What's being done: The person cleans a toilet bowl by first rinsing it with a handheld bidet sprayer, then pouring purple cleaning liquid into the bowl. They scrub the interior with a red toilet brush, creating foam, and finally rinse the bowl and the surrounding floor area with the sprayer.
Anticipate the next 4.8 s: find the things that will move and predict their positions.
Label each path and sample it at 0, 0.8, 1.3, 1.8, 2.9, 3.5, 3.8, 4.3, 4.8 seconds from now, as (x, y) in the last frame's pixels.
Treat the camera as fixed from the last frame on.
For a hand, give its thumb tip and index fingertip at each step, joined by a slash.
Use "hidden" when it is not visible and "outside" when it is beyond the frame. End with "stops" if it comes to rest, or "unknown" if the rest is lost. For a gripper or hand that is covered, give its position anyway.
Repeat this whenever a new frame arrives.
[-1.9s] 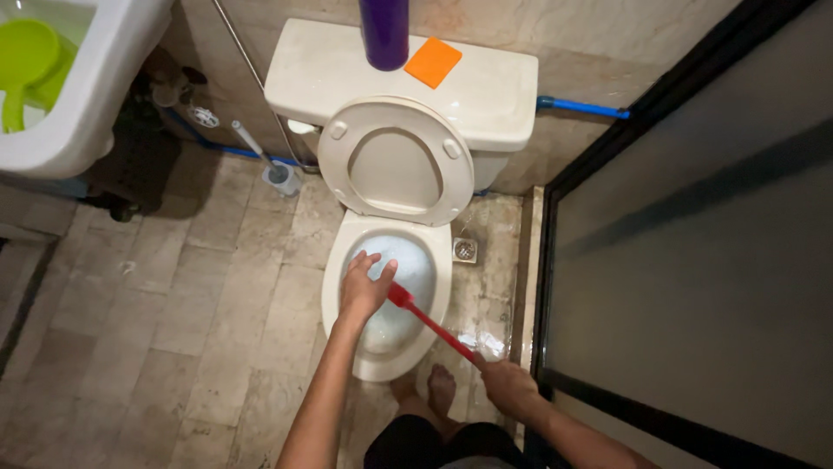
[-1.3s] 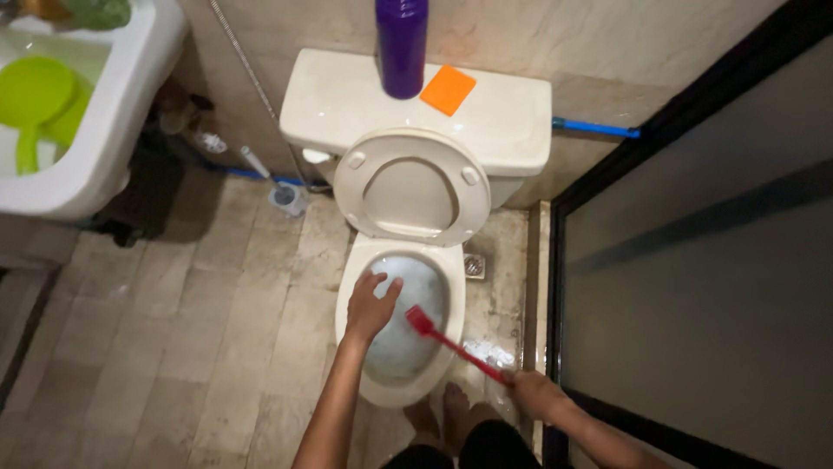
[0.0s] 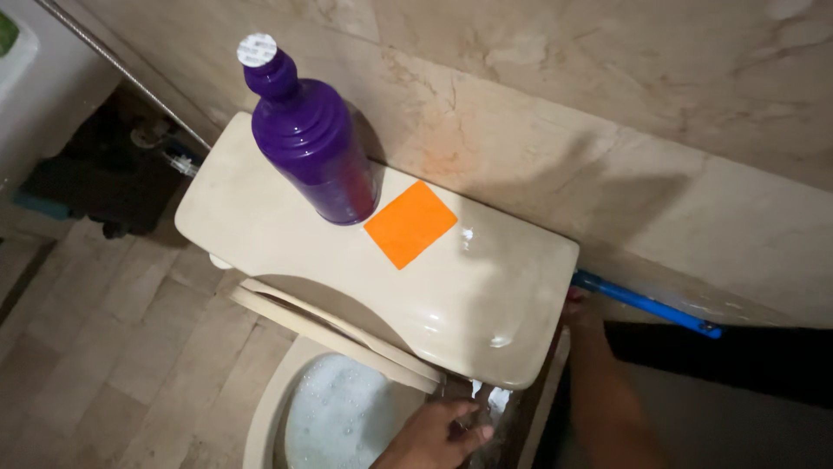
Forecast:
chrome bidet sprayer with hose: hidden hidden hidden hidden hidden outside (165, 121) (116, 220) (50, 218)
left hand: (489, 431)/(474, 409) (496, 413)/(483, 389) (399, 353)/(416, 331) (112, 240)/(148, 216) outside outside (87, 86)/(153, 132) (42, 170)/(39, 210) (38, 202)/(36, 244)
right hand: (563, 275)/(558, 271) (584, 262)/(568, 254) (598, 336)/(578, 324) (284, 226)/(274, 226) outside outside (178, 104)/(169, 124) (206, 198)/(195, 201) (189, 277)/(182, 276)

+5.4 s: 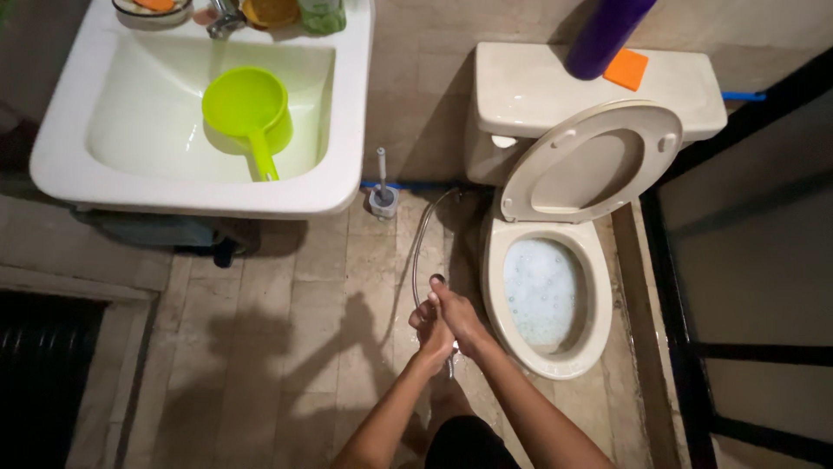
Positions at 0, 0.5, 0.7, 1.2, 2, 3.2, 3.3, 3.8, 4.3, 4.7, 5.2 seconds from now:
chrome bidet sprayer with hose: (437, 287) (490, 276) (507, 268) (502, 295) (471, 403) outside outside outside (471, 453) (449, 457) (468, 459)
left hand: (435, 297)/(435, 307) (490, 243)/(495, 257) (510, 233)/(513, 245) (479, 271)/(483, 263) (433, 345)/(434, 339) (457, 444)/(457, 436) (456, 443)/(455, 436) (448, 441)/(450, 431) (426, 407)/(426, 398) (432, 407)/(432, 405) (436, 414)/(436, 406)
right hand: (437, 281)/(427, 304) (480, 271)/(485, 279) (498, 272)/(498, 287) (489, 298)/(496, 309) (456, 399)/(453, 412) outside outside outside (451, 458)/(457, 468) (430, 460)/outside (448, 461)/(454, 468)

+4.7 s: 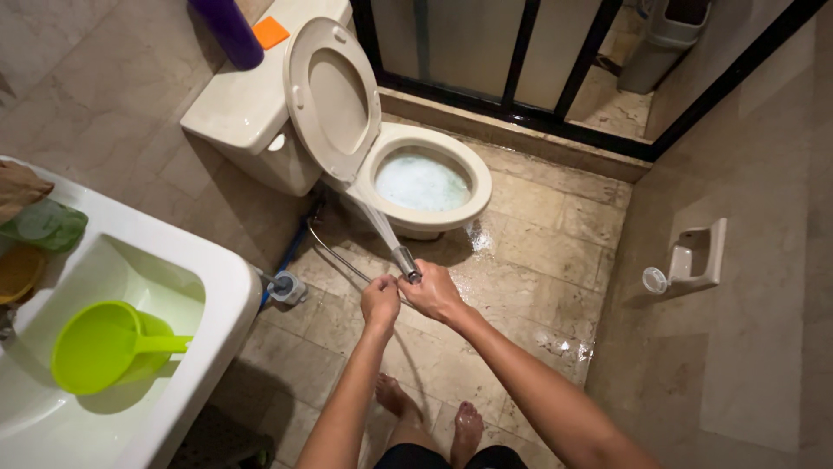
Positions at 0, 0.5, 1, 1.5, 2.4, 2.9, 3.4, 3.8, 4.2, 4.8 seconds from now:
chrome bidet sprayer with hose: (407, 267) (404, 245) (400, 235) (392, 251) (400, 249) (410, 224) (439, 224) (476, 226) (516, 220) (564, 222)
left hand: (392, 279)/(394, 281) (397, 277)/(395, 277) (395, 277)/(394, 281) (397, 282)/(397, 283) (382, 258)/(382, 259) (388, 206)/(396, 198) (354, 219)/(360, 215) (390, 217)/(395, 214) (427, 214)/(428, 211) (446, 171)/(447, 171)
right hand: (400, 281)/(415, 285) (396, 258)/(407, 261) (390, 245)/(401, 251) (385, 264)/(393, 269) (393, 257)/(402, 262) (401, 231)/(409, 241) (430, 228)/(432, 239) (465, 231)/(467, 241) (503, 223)/(507, 231) (556, 215)/(553, 219)

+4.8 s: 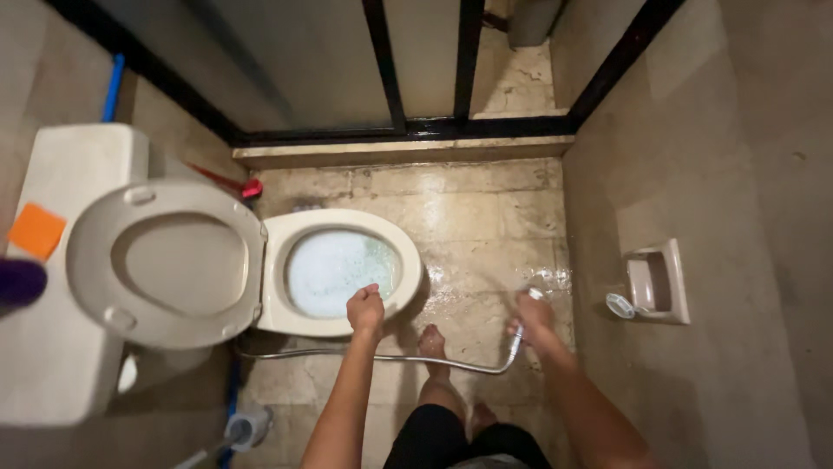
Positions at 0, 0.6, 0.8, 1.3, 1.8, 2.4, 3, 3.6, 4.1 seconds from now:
chrome bidet sprayer with hose: (531, 301) (539, 301) (549, 311) (577, 357) (592, 327) (614, 298) (546, 239) (489, 171) (438, 131)
left hand: (374, 294)/(376, 288) (428, 249)/(429, 251) (442, 258)/(443, 258) (475, 295)/(476, 297) (503, 325)/(503, 325) (520, 328)/(507, 351) (478, 293)/(464, 320) (455, 246)/(447, 271) (443, 236)/(443, 251)
right hand: (518, 294)/(517, 300) (524, 307)/(521, 310) (539, 303)/(534, 312) (565, 348)/(567, 355) (578, 326)/(581, 334) (601, 288)/(602, 295) (536, 237)/(543, 245) (478, 174)/(484, 179) (429, 141)/(437, 146)

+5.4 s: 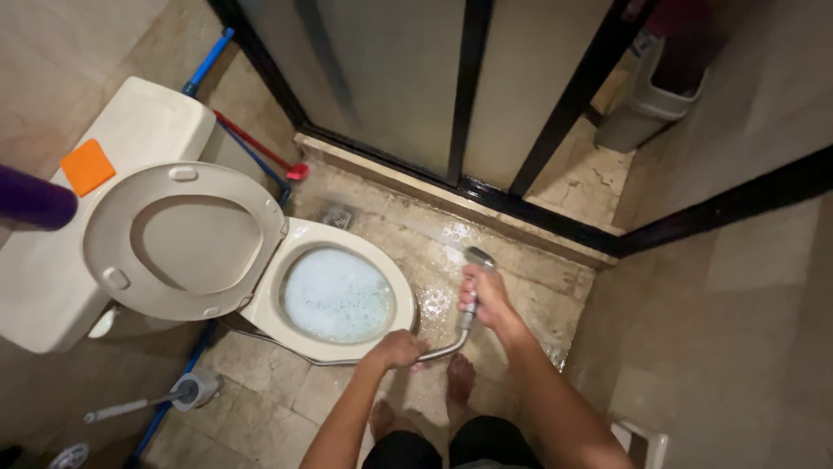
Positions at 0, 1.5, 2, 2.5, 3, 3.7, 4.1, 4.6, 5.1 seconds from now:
chrome bidet sprayer with hose: (476, 266) outside (349, 468) outside outside outside outside outside outside
left hand: (430, 344)/(420, 365) outside/(327, 465) outside outside outside outside outside outside outside
right hand: (467, 269)/(470, 276) (424, 466)/outside outside outside outside outside outside outside outside

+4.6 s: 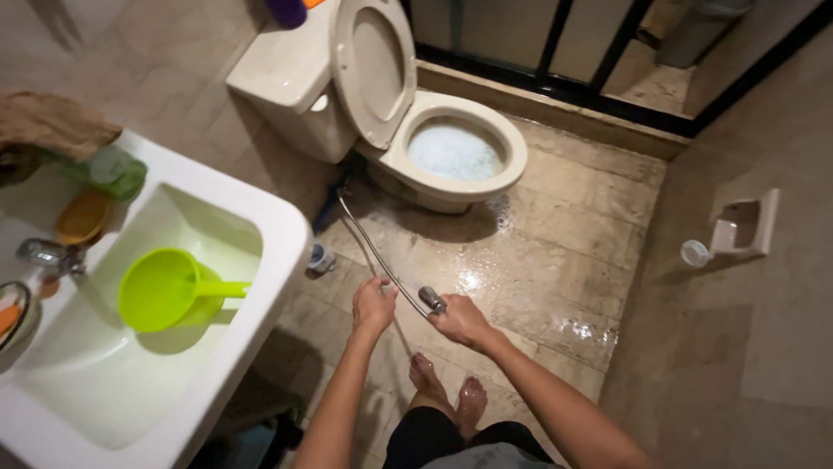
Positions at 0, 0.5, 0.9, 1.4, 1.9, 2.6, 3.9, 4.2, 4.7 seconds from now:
chrome bidet sprayer with hose: (433, 301) (391, 325) (364, 335) (349, 329) (376, 301) (377, 282) (396, 275) (388, 272) (408, 281)
left hand: (395, 289)/(386, 282) (358, 311)/(349, 304) (354, 313)/(346, 307) (337, 313)/(330, 308) (354, 308)/(347, 302) (362, 308)/(355, 304) (386, 276)/(377, 260) (377, 268)/(369, 250) (363, 275)/(357, 261)
right hand: (431, 316)/(439, 314) (397, 337)/(403, 334) (370, 344)/(378, 340) (353, 336)/(364, 333) (379, 311)/(386, 307) (379, 293)/(388, 290) (396, 286)/(405, 288) (389, 281)/(398, 282) (397, 291)/(406, 297)

